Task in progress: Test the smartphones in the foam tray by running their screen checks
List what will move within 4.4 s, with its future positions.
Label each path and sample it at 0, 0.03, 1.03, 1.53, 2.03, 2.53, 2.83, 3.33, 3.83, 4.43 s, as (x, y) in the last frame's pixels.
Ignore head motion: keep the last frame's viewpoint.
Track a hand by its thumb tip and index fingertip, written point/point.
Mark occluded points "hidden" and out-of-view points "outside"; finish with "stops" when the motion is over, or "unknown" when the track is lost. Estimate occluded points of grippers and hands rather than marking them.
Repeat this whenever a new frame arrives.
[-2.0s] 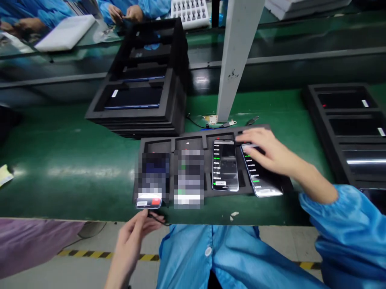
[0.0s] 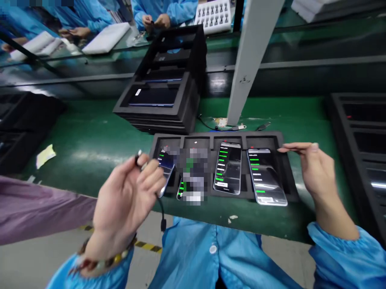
black foam tray: (212, 167) (212, 167) (212, 167) (211, 169) (208, 174) stops
smartphone with two stickers: (166, 169) (166, 169) (166, 169) (145, 178) (154, 170) (162, 166) stops
smartphone: (267, 177) (267, 177) (267, 177) (273, 181) (264, 176) (260, 175) stops
left hand: (141, 163)/(139, 170) (144, 150)/(142, 155) (151, 192)/(157, 185) (149, 163)/(152, 168) (142, 172)/(142, 176) (172, 188)/(176, 178) (164, 183)/(170, 180) (154, 169)/(159, 160) (189, 174)/(197, 163) (211, 171)/(221, 161)
right hand: (307, 146)/(283, 148) (307, 146)/(283, 148) (256, 168)/(250, 155) (286, 159)/(280, 176) (285, 176)/(279, 180) (252, 194)/(245, 182) (257, 196)/(244, 185) (272, 172)/(263, 160) (272, 175)/(259, 166) (274, 181)/(262, 170)

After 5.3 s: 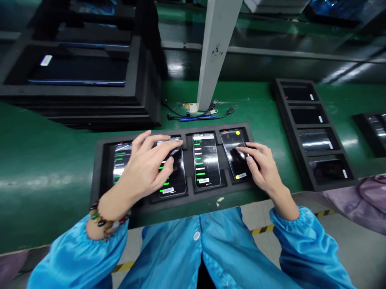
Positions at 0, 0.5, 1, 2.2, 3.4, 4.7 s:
left hand: (170, 159)/(182, 144) (112, 169)/(119, 152) (94, 173)/(94, 151) (99, 171)/(100, 159) (107, 172)/(107, 162) (112, 175)/(109, 161)
right hand: (248, 160)/(238, 151) (238, 178)/(237, 138) (245, 153)/(245, 144) (196, 181)/(181, 174) (189, 176)/(174, 166) (185, 171)/(170, 158)

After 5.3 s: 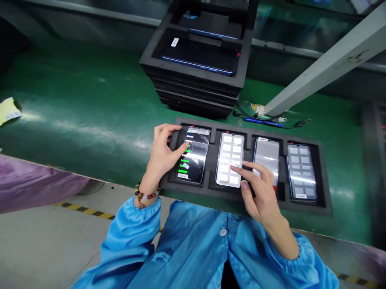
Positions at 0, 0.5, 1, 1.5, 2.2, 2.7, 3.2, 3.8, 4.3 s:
right hand: (245, 183)/(234, 169) (262, 173)/(255, 158) (282, 195)/(270, 184) (274, 198)/(262, 184) (282, 180)/(275, 162) (281, 178)/(271, 163) (282, 183)/(269, 171) (252, 161)/(240, 148) (241, 152)/(230, 140)

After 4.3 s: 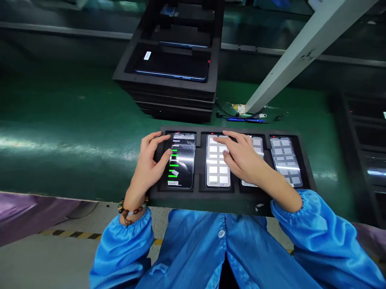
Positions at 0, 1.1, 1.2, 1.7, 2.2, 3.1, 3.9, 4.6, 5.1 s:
left hand: (171, 151)/(170, 137) (164, 193)/(171, 182) (164, 193)/(171, 184) (181, 195)/(193, 185) (181, 171)/(192, 157) (171, 147)/(176, 136) (186, 157)/(193, 146) (182, 189)/(189, 184) (181, 195)/(190, 189)
right hand: (226, 152)/(215, 142) (225, 195)/(209, 190) (225, 196)/(209, 192) (247, 196)/(229, 188) (237, 169)/(224, 157) (224, 149)/(212, 138) (235, 156)/(226, 145) (244, 185)/(230, 175) (241, 201)/(228, 191)

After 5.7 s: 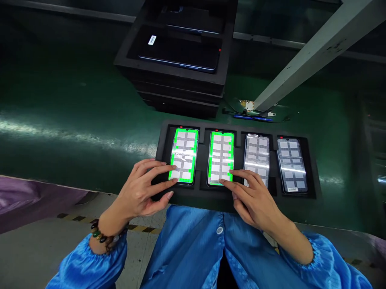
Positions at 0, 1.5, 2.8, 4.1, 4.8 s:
left hand: (169, 188)/(177, 182) (161, 186)/(172, 181) (167, 187)/(177, 181) (182, 147)/(188, 133) (185, 149)/(192, 141)
right hand: (235, 195)/(221, 182) (227, 195)/(209, 185) (238, 190)/(221, 179) (235, 149)/(222, 136) (242, 153)/(229, 142)

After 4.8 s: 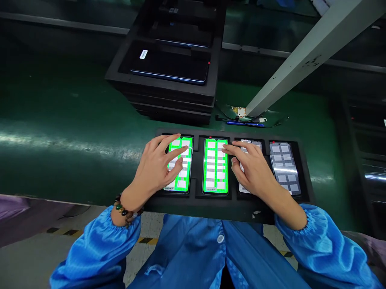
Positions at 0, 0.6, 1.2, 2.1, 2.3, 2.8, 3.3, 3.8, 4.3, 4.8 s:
left hand: (179, 158)/(186, 149) (165, 164)/(171, 153) (181, 161)/(189, 149) (175, 172)/(182, 160) (162, 173)/(169, 162) (181, 176)/(189, 165) (169, 180)/(175, 171) (168, 183)/(176, 173) (176, 191)/(185, 181) (168, 179)/(172, 164)
right hand: (236, 160)/(223, 149) (222, 163)/(208, 152) (234, 161)/(222, 150) (226, 172)/(214, 160) (215, 176)/(202, 164) (236, 178)/(224, 166) (228, 185)/(214, 173) (221, 194)/(206, 180) (239, 196)/(225, 183) (320, 168)/(320, 156)

